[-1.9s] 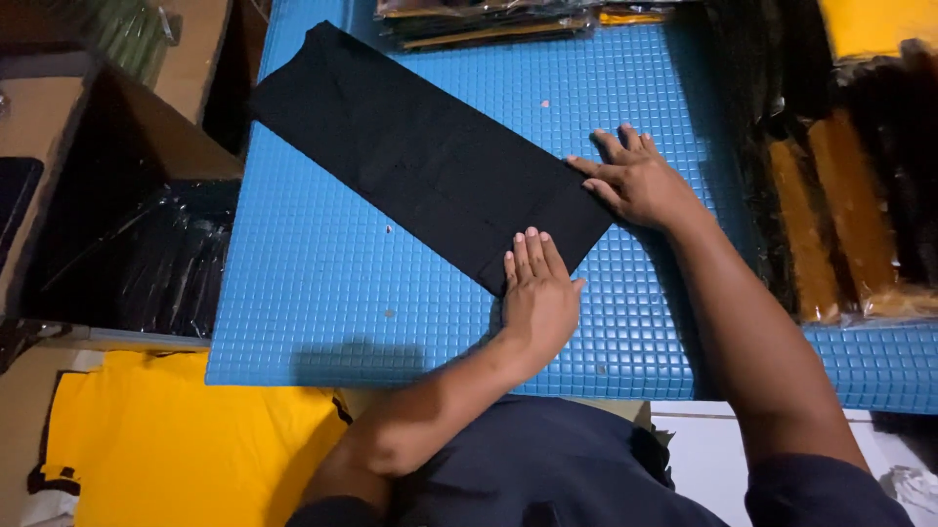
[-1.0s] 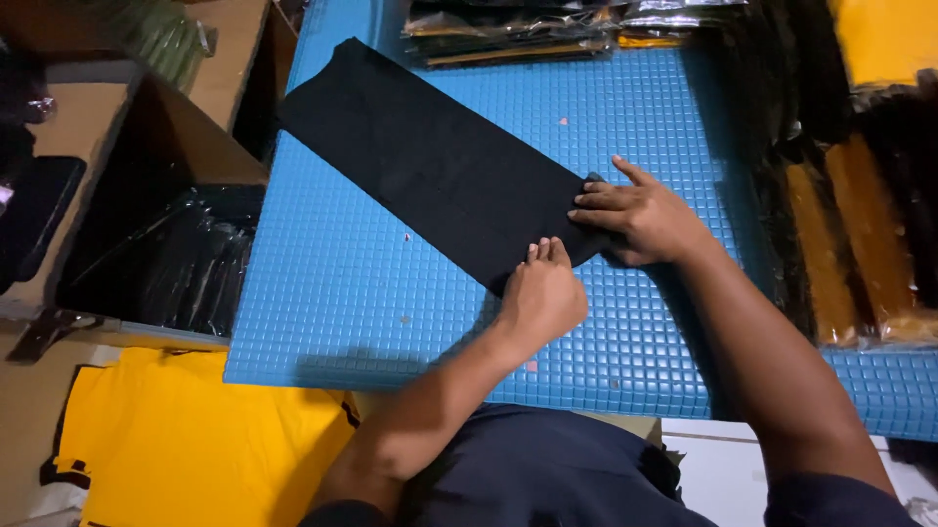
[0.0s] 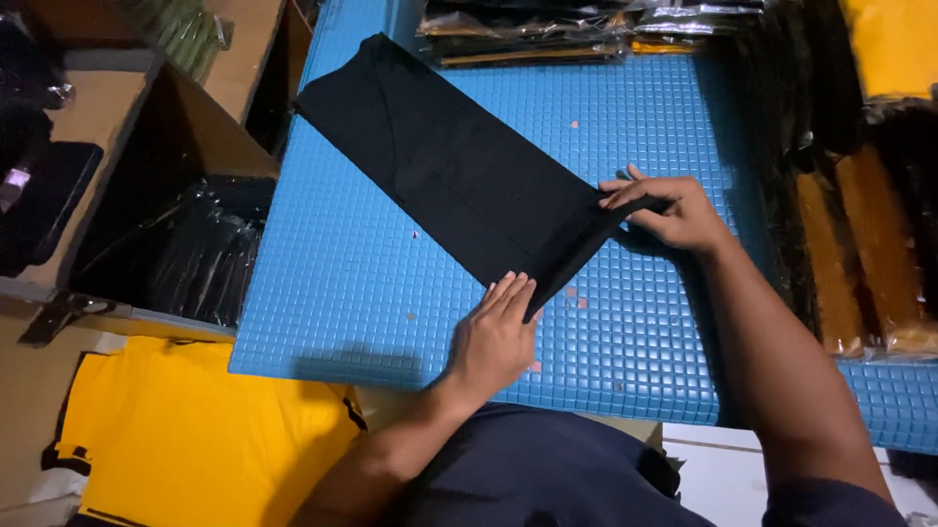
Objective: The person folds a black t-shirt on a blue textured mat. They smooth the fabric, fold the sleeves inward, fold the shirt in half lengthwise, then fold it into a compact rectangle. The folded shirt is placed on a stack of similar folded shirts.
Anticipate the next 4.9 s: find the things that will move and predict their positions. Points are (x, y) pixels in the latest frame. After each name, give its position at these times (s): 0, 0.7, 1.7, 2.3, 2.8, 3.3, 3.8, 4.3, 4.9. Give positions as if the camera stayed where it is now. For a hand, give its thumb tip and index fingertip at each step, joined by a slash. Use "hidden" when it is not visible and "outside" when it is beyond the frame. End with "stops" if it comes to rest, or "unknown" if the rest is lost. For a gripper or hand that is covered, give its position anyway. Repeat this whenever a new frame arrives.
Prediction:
black t-shirt: (472, 177) (568, 241) (491, 225) (474, 241) (472, 239) (470, 237) stops
left hand: (539, 311)/(532, 283) (663, 345)/(624, 375) (384, 184)/(392, 194) (385, 183)/(377, 184) (381, 192)/(364, 189) (371, 193)/(367, 189) (372, 176)/(358, 175) (378, 169)/(365, 163) (383, 162)/(374, 161)
right hand: (616, 212)/(610, 207) (738, 182)/(726, 182) (482, 147)/(493, 121) (502, 182)/(499, 152) (502, 179)/(497, 146) (501, 174)/(492, 139) (500, 171)/(494, 137) (501, 173)/(500, 138) (490, 141)/(512, 141)

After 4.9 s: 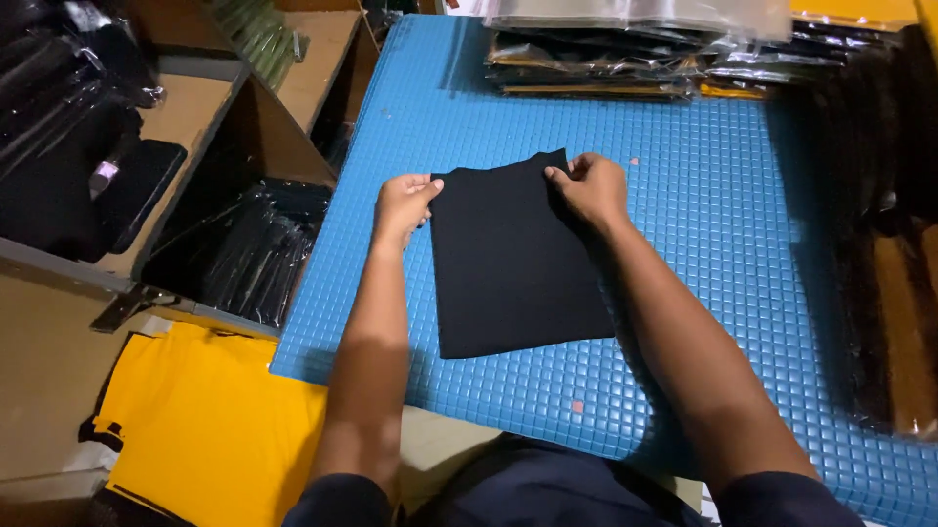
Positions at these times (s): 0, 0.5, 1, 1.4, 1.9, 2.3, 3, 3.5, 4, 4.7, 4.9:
left hand: (440, 184)/(429, 181) (442, 174)/(434, 172) (446, 171)/(435, 175) (440, 173)/(427, 177) (442, 171)/(432, 173) (435, 171)/(424, 168) (498, 216)/(482, 178) (482, 220)/(457, 185) (502, 304)/(481, 262) (522, 336)/(507, 287) (504, 347)/(483, 286)
right hand: (548, 172)/(569, 174) (550, 167)/(571, 181) (558, 171)/(576, 177) (558, 164)/(579, 167) (558, 163)/(577, 156) (557, 167)/(573, 155) (505, 224)/(513, 178) (530, 222)/(546, 176) (523, 300)/(528, 245) (519, 345)/(517, 281) (533, 346)/(534, 279)

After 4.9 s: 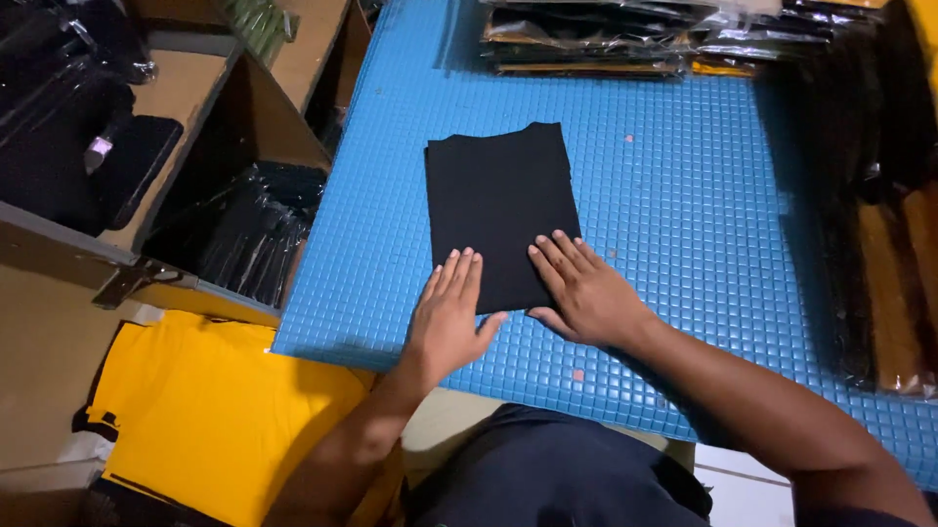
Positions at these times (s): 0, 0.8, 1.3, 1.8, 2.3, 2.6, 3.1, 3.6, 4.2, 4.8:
black t-shirt: (504, 220) (503, 215) (494, 213) (500, 221) (519, 223) (516, 218) (524, 247) (531, 251) (576, 248) (572, 243)
left hand: (501, 317)/(480, 258) (470, 307)/(476, 256) (461, 262)/(463, 279) (455, 289)/(463, 260) (424, 233)/(431, 213) (418, 226)/(440, 206) (422, 157)/(418, 165) (441, 223)/(430, 227) (505, 259)/(496, 277) (510, 242)/(494, 226)
right hand: (529, 316)/(530, 250) (479, 303)/(480, 299) (463, 305)/(461, 297) (501, 322)/(488, 310) (565, 309)/(535, 300) (566, 283)/(546, 270) (617, 230)/(641, 175) (628, 206)/(644, 160) (622, 203)/(643, 160) (637, 245)/(660, 191)

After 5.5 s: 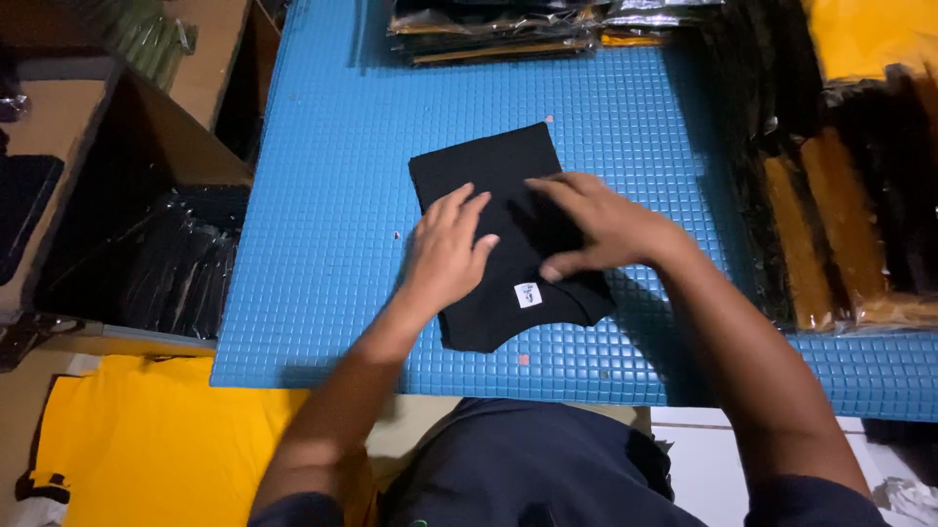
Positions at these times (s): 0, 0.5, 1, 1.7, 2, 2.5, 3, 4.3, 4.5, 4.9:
left hand: (491, 237)/(485, 195) (519, 281)/(472, 191) (496, 191)/(475, 145) (492, 209)/(460, 162) (493, 268)/(463, 218) (524, 297)/(540, 246) (543, 308)/(558, 262) (509, 254)/(491, 188) (494, 264)/(469, 196) (527, 183)/(554, 163)
right hand: (544, 281)/(531, 180) (517, 288)/(512, 192) (489, 182)/(485, 136) (509, 198)/(503, 141) (519, 256)/(514, 195) (498, 209)/(469, 187) (421, 179)/(390, 165) (516, 252)/(506, 189) (552, 286)/(539, 210) (498, 304)/(461, 266)

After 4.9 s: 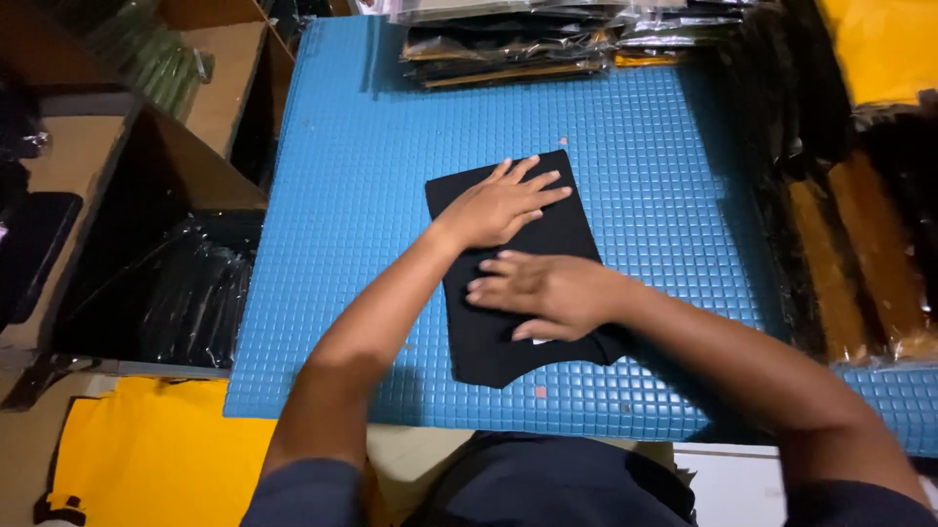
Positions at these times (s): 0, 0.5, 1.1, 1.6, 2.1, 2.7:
left hand: (539, 211)/(567, 191) (535, 198)/(549, 164) (487, 223)/(477, 180) (468, 217)/(463, 169) stops
right hand: (511, 340)/(473, 299) (514, 396)/(464, 374) (522, 310)/(500, 268) (555, 2)/outside outside outside

